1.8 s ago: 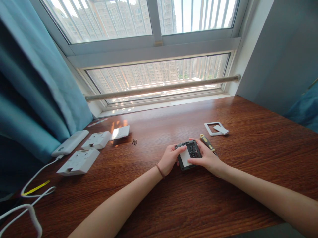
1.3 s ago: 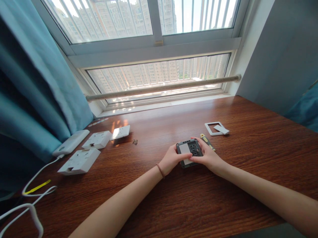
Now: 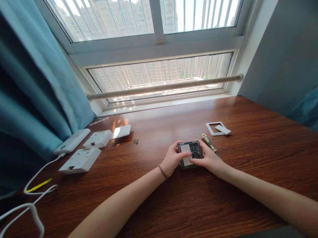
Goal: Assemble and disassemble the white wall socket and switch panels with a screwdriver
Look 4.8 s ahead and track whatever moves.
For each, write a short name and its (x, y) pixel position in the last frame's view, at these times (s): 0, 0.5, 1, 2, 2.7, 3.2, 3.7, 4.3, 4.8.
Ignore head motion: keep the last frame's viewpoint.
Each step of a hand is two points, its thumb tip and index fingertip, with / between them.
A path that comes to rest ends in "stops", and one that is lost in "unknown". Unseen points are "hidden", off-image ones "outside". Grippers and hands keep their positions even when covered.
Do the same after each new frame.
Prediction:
white rocker button cover: (223, 130) (223, 130) (223, 130) (223, 130) (223, 130) (223, 130) (222, 127) (221, 125) (191, 145)
left hand: (192, 153)/(188, 146) (189, 146)/(191, 147) (188, 146)/(190, 149) (191, 167)/(188, 144) (190, 163)/(187, 145) (192, 165)/(190, 147) (192, 165)/(191, 145) (192, 162)/(190, 144) (196, 165)/(188, 141)
right hand: (190, 160)/(190, 143) (190, 160)/(191, 142) (190, 160)/(191, 145) (190, 167)/(190, 144) (191, 167)/(190, 143) (191, 167)/(189, 145) (205, 136)/(206, 131) (220, 127)/(222, 124) (193, 151)/(194, 142)

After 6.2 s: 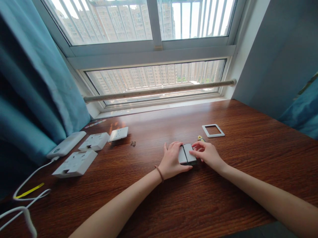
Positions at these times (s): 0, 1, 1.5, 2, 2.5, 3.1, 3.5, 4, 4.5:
dark switch module with white rocker: (186, 155) (187, 153) (186, 157) (185, 157) (181, 151) (181, 152) (181, 155) (182, 156) (186, 153)
left hand: (192, 169)/(185, 145) (191, 160)/(175, 135) (189, 154)/(187, 147) (189, 153)/(185, 148) (185, 150)/(183, 143) (184, 149)/(181, 143) (183, 149)/(181, 146) (185, 149)/(179, 146) (187, 171)/(182, 143)
right hand: (190, 152)/(192, 148) (191, 153)/(188, 147) (190, 156)/(187, 150) (189, 156)/(187, 151) (188, 156)/(187, 146) (188, 157)/(187, 147) (188, 156)/(187, 148) (188, 157)/(188, 150) (191, 150)/(190, 142)

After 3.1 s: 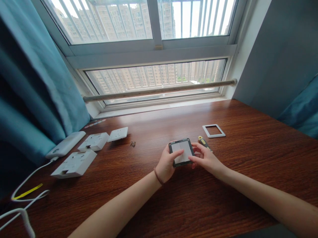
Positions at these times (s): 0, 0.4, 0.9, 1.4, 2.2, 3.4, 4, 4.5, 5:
dark switch module with white rocker: (181, 153) (182, 156) (182, 157) (186, 154) (186, 154) (186, 154) (184, 155) (186, 156) (188, 156)
white square switch frame: (214, 131) (214, 131) (214, 131) (214, 131) (214, 131) (213, 131) (189, 146) (187, 148) (187, 149)
left hand: (185, 150)/(181, 143) (183, 149)/(181, 147) (185, 150)/(180, 146) (188, 172)/(183, 143) (187, 169)/(182, 146) (184, 154)/(177, 137) (189, 165)/(178, 135) (188, 163)/(178, 138) (185, 164)/(177, 139)
right hand: (189, 157)/(188, 147) (188, 157)/(187, 149) (188, 158)/(188, 150) (191, 150)/(191, 142) (192, 152)/(191, 143) (214, 136)/(212, 136) (194, 158)/(188, 157) (195, 154)/(191, 150) (196, 145)/(193, 141)

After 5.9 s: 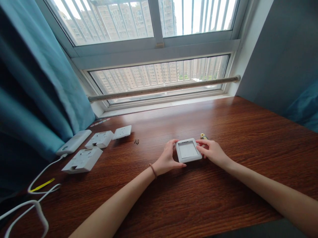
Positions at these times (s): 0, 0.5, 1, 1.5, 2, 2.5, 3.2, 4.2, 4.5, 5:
dark switch module with white rocker: (188, 151) (188, 151) (188, 151) (184, 159) (186, 165) (190, 149) (189, 150) (185, 148) (178, 143) (123, 149)
white rocker button cover: (192, 150) (192, 149) (192, 150) (189, 159) (191, 165) (194, 150) (193, 151) (189, 150) (181, 144) (126, 148)
white square switch frame: (188, 150) (188, 151) (188, 151) (184, 159) (186, 165) (190, 149) (189, 150) (185, 148) (178, 143) (123, 149)
left hand: (186, 167)/(180, 142) (186, 168)/(181, 142) (180, 150)/(177, 140) (178, 148)/(177, 148) (181, 152)/(180, 152) (182, 151)/(181, 150) (181, 150)/(179, 151) (179, 150)/(177, 149) (173, 144)/(171, 143) (119, 153)/(118, 151)
right hand: (197, 146)/(194, 142) (197, 147)/(195, 144) (194, 148)/(193, 146) (192, 154)/(193, 152) (192, 154)/(193, 156) (199, 143)/(199, 144) (198, 142)/(200, 146) (198, 142)/(196, 146) stops

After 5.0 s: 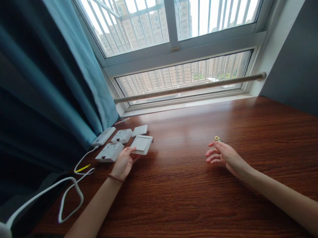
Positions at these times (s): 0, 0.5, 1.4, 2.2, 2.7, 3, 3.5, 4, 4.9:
dark switch module with white rocker: (141, 145) (135, 149) (132, 149) stops
white rocker button cover: (144, 144) (138, 148) (136, 148) stops
white square switch frame: (141, 145) (135, 149) (132, 149) stops
yellow and gray screwdriver: (218, 139) (218, 139) (218, 139) (227, 151) (220, 143) (206, 157) (208, 166) (154, 139) (154, 143)
left hand: (137, 148)/(136, 146) (131, 152)/(131, 151) (128, 152)/(128, 151) (125, 155)/(124, 154) (148, 179)/(148, 169) (194, 170)/(195, 158) (195, 172)/(197, 171) (156, 142)/(153, 148) (156, 146)/(152, 150)
right hand: (212, 142)/(210, 146) (212, 141)/(212, 144) (212, 141)/(211, 145) (216, 140)/(219, 140) (219, 146)/(221, 144) (207, 158)/(202, 156) (206, 169)/(201, 167) (210, 153)/(206, 145) (211, 149)/(208, 143)

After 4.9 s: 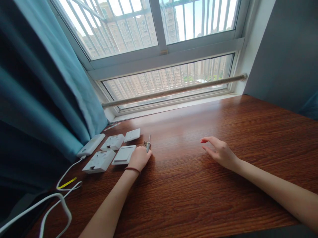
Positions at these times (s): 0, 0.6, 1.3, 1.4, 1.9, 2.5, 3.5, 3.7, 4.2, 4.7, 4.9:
left hand: (151, 149)/(147, 154) (150, 150)/(147, 155) (157, 146)/(154, 147) (163, 149)/(160, 155) (192, 159)/(184, 141) (202, 174)/(204, 165) (202, 171)/(204, 165) stops
right hand: (205, 147)/(202, 142) (205, 147)/(202, 142) (204, 147)/(203, 142) (204, 147)/(206, 150) (186, 168)/(181, 145) (187, 181)/(176, 168) (186, 177)/(176, 167) stops

